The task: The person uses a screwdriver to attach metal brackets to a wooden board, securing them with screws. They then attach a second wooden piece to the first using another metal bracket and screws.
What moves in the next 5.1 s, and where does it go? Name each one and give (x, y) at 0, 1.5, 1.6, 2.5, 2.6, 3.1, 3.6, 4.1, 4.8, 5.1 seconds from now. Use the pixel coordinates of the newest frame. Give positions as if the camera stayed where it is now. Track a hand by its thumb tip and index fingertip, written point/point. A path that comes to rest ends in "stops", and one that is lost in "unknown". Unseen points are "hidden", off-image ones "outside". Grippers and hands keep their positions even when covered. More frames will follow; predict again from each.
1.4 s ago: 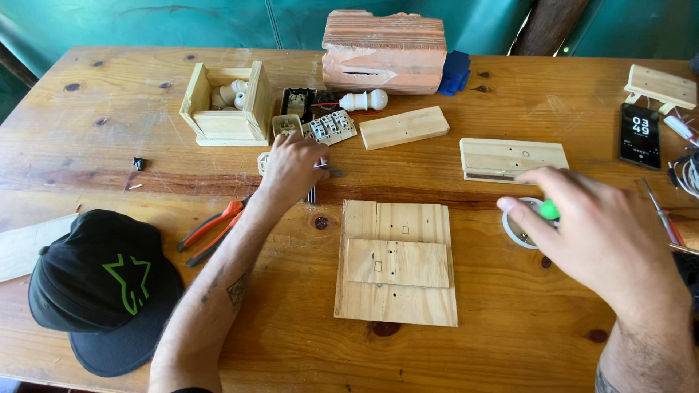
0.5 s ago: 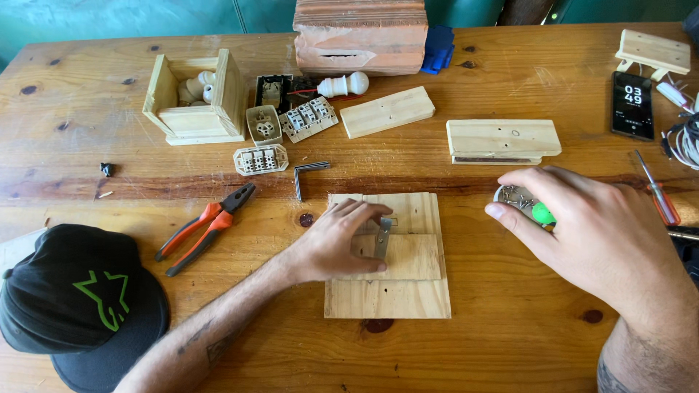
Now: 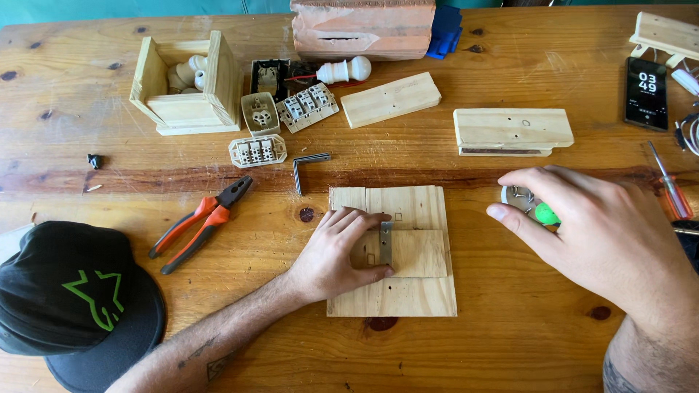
green and black screwdriver: (547, 214) (505, 221) (507, 223) (618, 195) (617, 196) (617, 192) (474, 244) (455, 251) (476, 258) (505, 276)
metal L-bracket: (386, 245) (387, 257) stops
square plywood board: (391, 251) (395, 262) stops
left hand: (391, 272)/(386, 221) (383, 294)/(386, 221) (392, 298)/(385, 229) (392, 297)/(385, 228) (393, 298)/(386, 228) (392, 298)/(387, 230) (382, 288)/(382, 238) (386, 287)/(383, 242) (386, 287)/(382, 244) (375, 260)/(373, 246)
right hand: (497, 214)/(511, 186) (421, 214)/(420, 189) (419, 225)/(422, 193) (538, 191)/(533, 196) (537, 192)/(532, 194) (540, 189)/(532, 188) (416, 256)/(419, 260) (395, 258)/(394, 258) (396, 261)/(402, 264) (605, 280)/(550, 304)

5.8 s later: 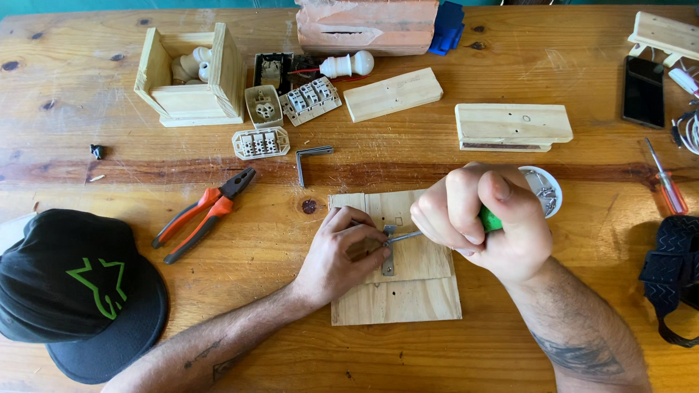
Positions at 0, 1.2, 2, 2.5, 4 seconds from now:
green and black screwdriver: (459, 226) (450, 219) (429, 199) (425, 217) (426, 220)
right hand: (486, 181)/(474, 242) (473, 180)/(457, 225) (447, 200)/(462, 171) (449, 228)/(458, 200) (441, 232)/(467, 206)

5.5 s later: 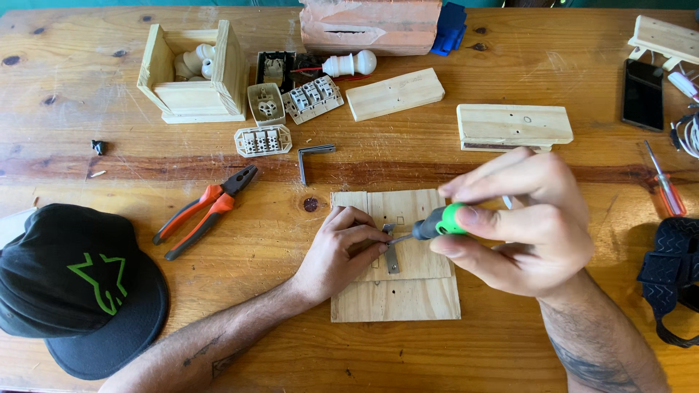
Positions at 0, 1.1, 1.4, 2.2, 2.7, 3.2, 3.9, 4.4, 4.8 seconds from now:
right hand: (439, 241)/(473, 218) (431, 240)/(456, 218) (435, 242)/(452, 225) (442, 233)/(450, 216) (426, 244)/(449, 226) (426, 242)/(447, 228) (429, 249)/(463, 223) (435, 229)/(462, 214) (432, 249)/(464, 226)

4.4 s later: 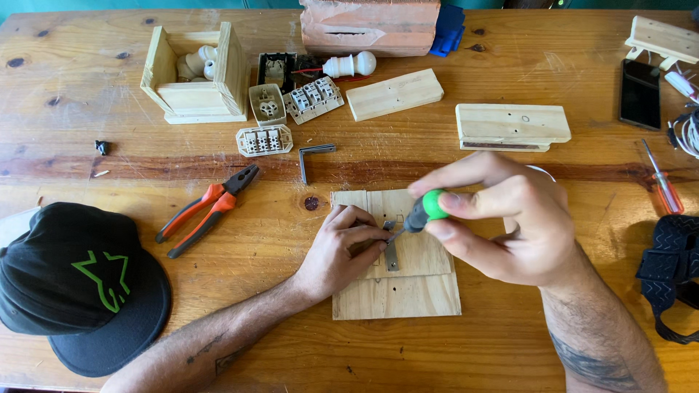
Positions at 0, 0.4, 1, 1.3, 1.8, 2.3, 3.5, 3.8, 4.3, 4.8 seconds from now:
green and black screwdriver: (419, 215) (421, 222) (419, 217) (418, 210) (418, 207) (418, 207) (417, 204) (428, 191) (426, 198) (561, 140)
left hand: (384, 243)/(392, 236) (384, 243)/(394, 236) (385, 242)/(393, 235) (394, 262)/(392, 235) (395, 268)/(392, 236) (385, 246)/(392, 236) (384, 241)/(392, 236) (384, 247)/(392, 237) (392, 262)/(394, 236) (391, 264)/(396, 238)
right hand: (434, 223)/(460, 207) (431, 242)/(462, 218) (427, 234)/(459, 211) (432, 216)/(426, 207) (434, 212)/(443, 197) (422, 223)/(426, 186) (436, 208)/(445, 191) (434, 175)/(443, 170) (433, 198)/(435, 173) (556, 138)/(528, 139)

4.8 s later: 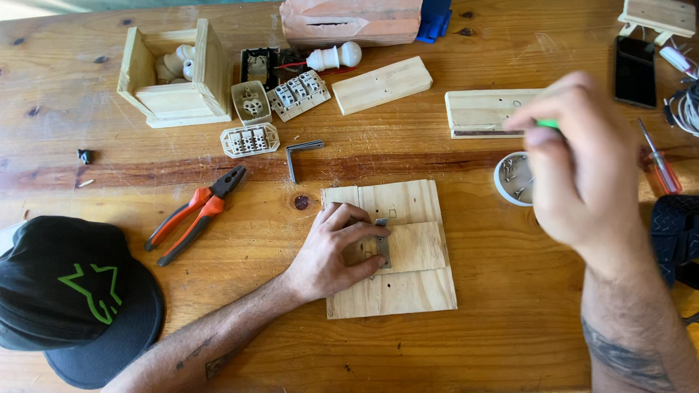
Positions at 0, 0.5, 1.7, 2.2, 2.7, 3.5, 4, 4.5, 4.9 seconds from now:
green and black screwdriver: (549, 127) (603, 185) (469, 252) (474, 247) (474, 247) (471, 246) (460, 260) (449, 259) (438, 256)
left hand: (384, 260)/(388, 233) (385, 259)/(388, 233) (380, 268)/(384, 236) (379, 267)/(384, 236) (378, 268)/(383, 236) (379, 267)/(381, 237) (380, 267)/(385, 238) (385, 268)/(385, 255) (386, 266)/(384, 256)
right hand: (544, 125)/(516, 127) (519, 185)/(514, 181) (396, 261)/(399, 265) (390, 260)/(391, 254) (394, 263)/(386, 262) (395, 260)/(389, 259) (399, 265)/(425, 269) (539, 255)/(500, 288) (505, 242)/(488, 282)

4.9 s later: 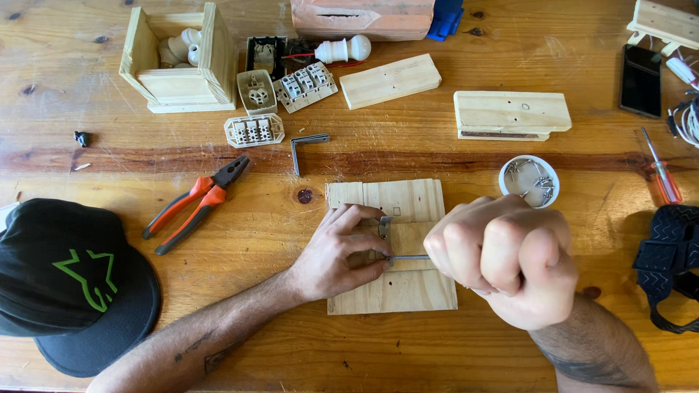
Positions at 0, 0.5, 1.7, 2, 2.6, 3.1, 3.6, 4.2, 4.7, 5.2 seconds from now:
green and black screwdriver: (459, 258) (457, 259) (428, 236) (433, 241) (421, 248) (418, 248) (418, 239) (414, 251) (411, 256) (420, 242)
right hand: (537, 246)/(506, 285) (529, 257)/(501, 291) (456, 245)/(463, 224) (453, 251)/(472, 232) (441, 267)/(444, 243) (440, 249)/(440, 249) (426, 254)/(444, 234) (415, 273)/(435, 244) (426, 261)/(432, 259) (416, 266)/(439, 241)

